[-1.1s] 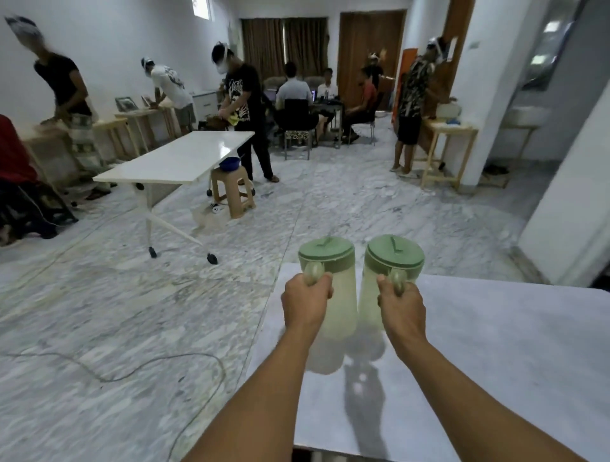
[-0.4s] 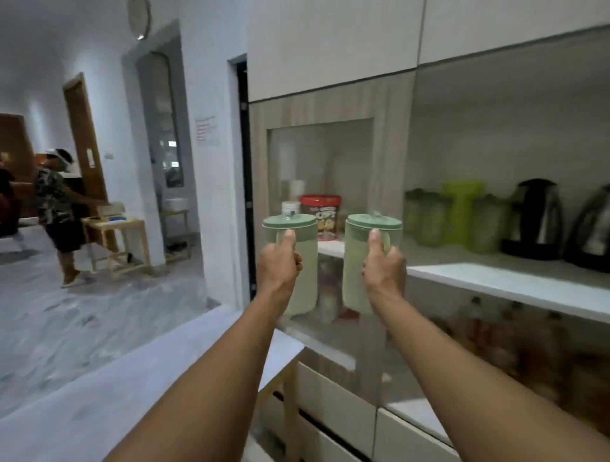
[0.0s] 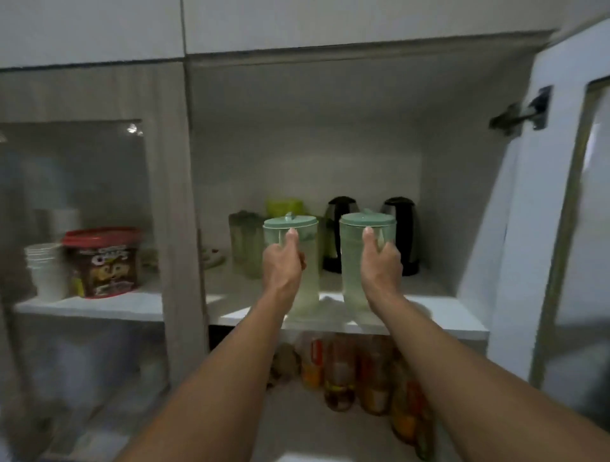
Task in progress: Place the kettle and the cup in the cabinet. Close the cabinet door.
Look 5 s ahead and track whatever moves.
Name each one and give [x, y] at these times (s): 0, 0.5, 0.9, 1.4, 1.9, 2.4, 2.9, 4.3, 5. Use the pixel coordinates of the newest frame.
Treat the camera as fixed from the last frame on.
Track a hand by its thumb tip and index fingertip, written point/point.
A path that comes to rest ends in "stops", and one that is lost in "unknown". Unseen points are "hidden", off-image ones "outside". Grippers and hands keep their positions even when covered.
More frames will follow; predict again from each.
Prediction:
green lidded plastic pitcher: [292, 264] [351, 251] [357, 249] stops
green lidded plastic pitcher: [367, 260] [411, 257] [408, 253] stops
wood-framed glass cabinet door: [570, 252] [570, 252] [570, 252] [570, 252] [570, 252] [570, 252] [570, 252] [476, 354] [396, 301]
left hand: [291, 230]/[303, 252] [356, 233]/[360, 250] [362, 231]/[362, 246] [352, 232]/[346, 251] [363, 236]/[353, 249] [529, 340]/[510, 356] unknown
right hand: [374, 225]/[368, 247] [412, 233]/[411, 244] [409, 231]/[404, 244] [411, 235]/[421, 255] [441, 240]/[457, 258] outside unknown

